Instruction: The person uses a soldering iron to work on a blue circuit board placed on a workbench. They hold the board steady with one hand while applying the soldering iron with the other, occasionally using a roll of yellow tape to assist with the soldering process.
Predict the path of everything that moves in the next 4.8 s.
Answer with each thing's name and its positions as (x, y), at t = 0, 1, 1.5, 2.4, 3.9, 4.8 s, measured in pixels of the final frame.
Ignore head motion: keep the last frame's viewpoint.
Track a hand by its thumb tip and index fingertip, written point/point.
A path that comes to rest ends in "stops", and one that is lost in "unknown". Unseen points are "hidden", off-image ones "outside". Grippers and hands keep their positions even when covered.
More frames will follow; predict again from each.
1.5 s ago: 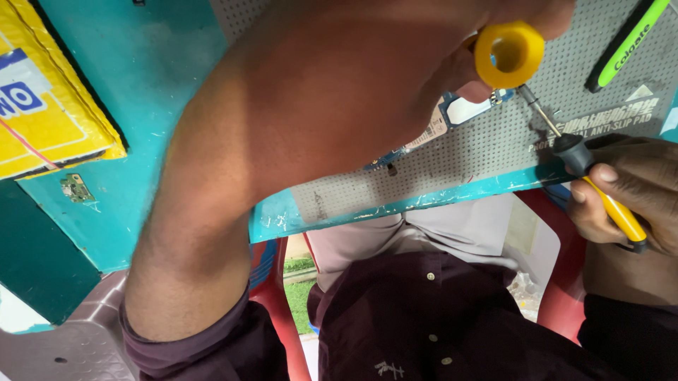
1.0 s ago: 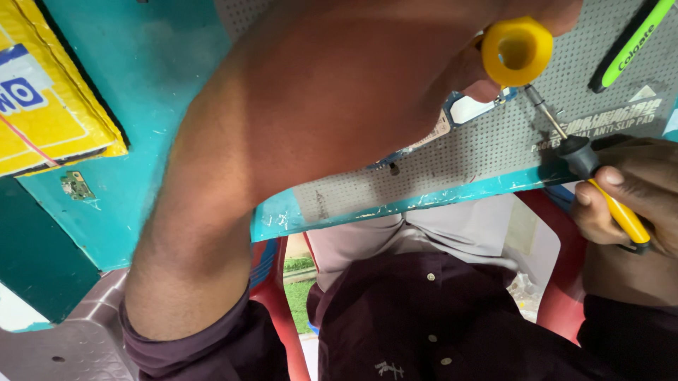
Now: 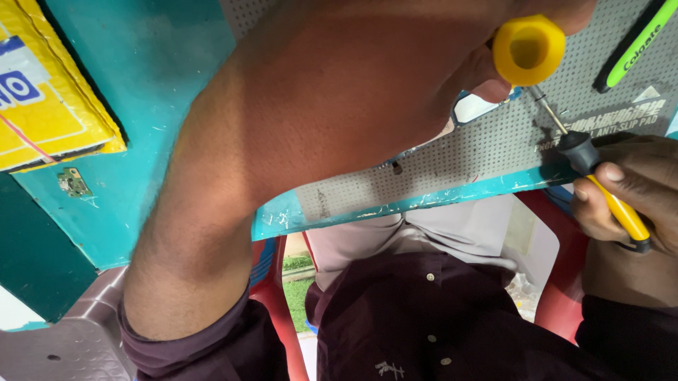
yellow solder spool: (529, 50) (528, 50) (530, 51) (528, 51) (517, 62) (477, 104)
left hand: (464, 53)/(524, 36) (468, 49)/(496, 51) (465, 44)/(499, 46) (462, 55)/(515, 44) (447, 71)/(488, 58) (452, 113)/(480, 86)
right hand: (610, 171)/(590, 192) (588, 169)/(574, 190) (615, 192)/(605, 181) (608, 175)/(590, 178) (584, 168)/(586, 207) (600, 168)/(580, 192)

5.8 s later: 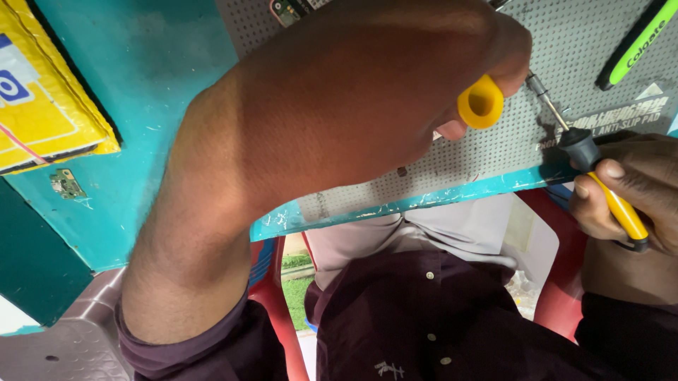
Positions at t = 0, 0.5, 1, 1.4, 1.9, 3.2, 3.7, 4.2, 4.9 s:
yellow solder spool: (481, 103) (481, 102) (480, 103) (479, 105) (476, 107) (489, 80) hidden hidden hidden
blue circuit board: (436, 135) (436, 135) (436, 135) (436, 135) (436, 135) (436, 135) (436, 135) (436, 135) (496, 39)
left hand: (459, 113)/(480, 88) (461, 112)/(476, 90) (455, 111)/(480, 85) (454, 112)/(478, 87) (449, 113)/(463, 93) (441, 93)/(475, 72) (304, 24)/(298, 0) (249, 19)/(232, 17) (408, 102)/(393, 113)
right hand: (603, 165)/(585, 193) (608, 166)/(579, 184) (612, 164)/(587, 183) (613, 175)/(579, 188) (599, 165)/(579, 196) (556, 181)/(560, 160) (563, 168)/(591, 147) (560, 190)/(574, 171) (574, 175)/(574, 203)

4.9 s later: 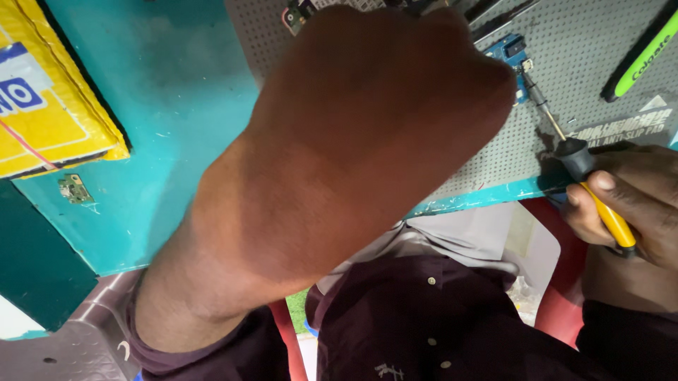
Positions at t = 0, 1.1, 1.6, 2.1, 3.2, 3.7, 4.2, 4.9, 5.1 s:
yellow-handled soldering iron: (583, 180) (580, 177) (581, 176) (584, 173) (596, 175) stops
blue circuit board: (509, 55) (511, 66) (446, 195) stops
left hand: (421, 115)/(406, 126) (474, 138)/(450, 136) (477, 80)/(478, 69) (480, 80)/(485, 65) (478, 81)/(477, 74) stops
right hand: (578, 184)/(577, 212) (564, 190)/(582, 176) (577, 182)/(574, 203) (602, 177)/(598, 221) (625, 173)/(591, 192) (621, 179)/(592, 178) (620, 178)/(586, 177) (618, 176)/(593, 175) (618, 176)/(586, 176)

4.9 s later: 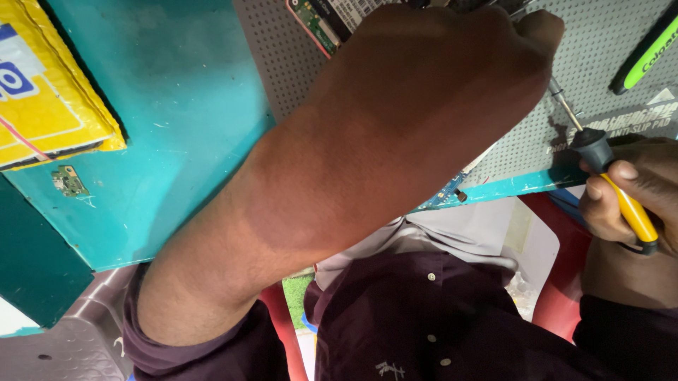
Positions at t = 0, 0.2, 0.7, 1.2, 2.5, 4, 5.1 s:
yellow-handled soldering iron: (602, 170) (602, 171) (604, 169) (603, 168) (604, 170) (666, 162) (628, 184)
blue circuit board: (451, 190) (452, 190) (452, 190) (457, 185) (469, 171) (526, 137) (574, 101)
left hand: (491, 69)/(491, 62) (490, 65)/(491, 62) (485, 55)/(487, 61) (485, 53)/(484, 63) (478, 60)/(489, 53) (488, 29)/(470, 59) (478, 89)/(472, 93)
right hand: (621, 171)/(595, 170) (621, 171)/(588, 172) (632, 164)/(610, 174) (628, 170)/(599, 172) (626, 168)/(595, 173) (676, 192)/(630, 155) (622, 181)/(573, 187)

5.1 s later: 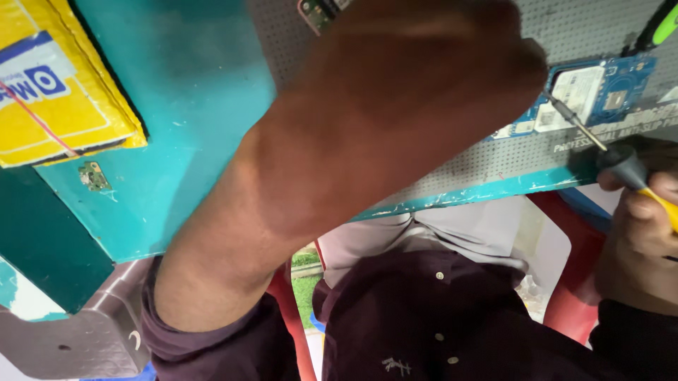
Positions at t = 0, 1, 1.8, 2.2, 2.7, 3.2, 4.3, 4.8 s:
yellow-handled soldering iron: (640, 184) (597, 190) stops
blue circuit board: (572, 97) (544, 104) (540, 106) (543, 106) (542, 105) (544, 105) (548, 103) (549, 102)
left hand: (481, 87)/(474, 91) (466, 50)/(457, 79) (451, 59)/(448, 92) (460, 58)/(459, 87) (459, 62)/(463, 88) (453, 67)/(461, 90) (461, 62)/(461, 87) (469, 61)/(467, 86)
right hand: (634, 181)/(583, 187) (606, 182)/(602, 208) (596, 185)/(585, 220) (593, 184)/(587, 222) (597, 185)/(583, 216) (603, 181)/(592, 222) (593, 189)/(585, 219) (585, 192)/(591, 222)

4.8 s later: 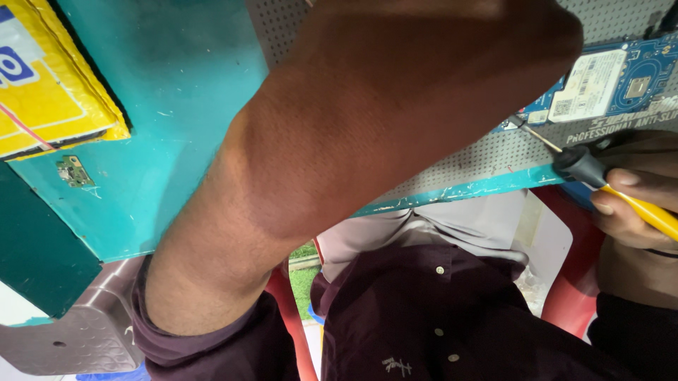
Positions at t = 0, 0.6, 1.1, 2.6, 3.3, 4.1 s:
yellow-handled soldering iron: (599, 183) (599, 182) (598, 183) (605, 189) (615, 195) (608, 190)
blue circuit board: (583, 86) (582, 85) (586, 85) (588, 89) (599, 96) (589, 90)
left hand: (489, 39)/(487, 68) (476, 50)/(482, 71) (470, 47)/(480, 73) (498, 42)/(496, 73) (486, 59)/(494, 75) (482, 53)/(495, 70)
right hand: (592, 184)/(597, 216) (594, 176)/(595, 219) (603, 177)/(604, 223) (602, 178)/(605, 217) (606, 187)/(600, 224) (610, 176)/(607, 217)

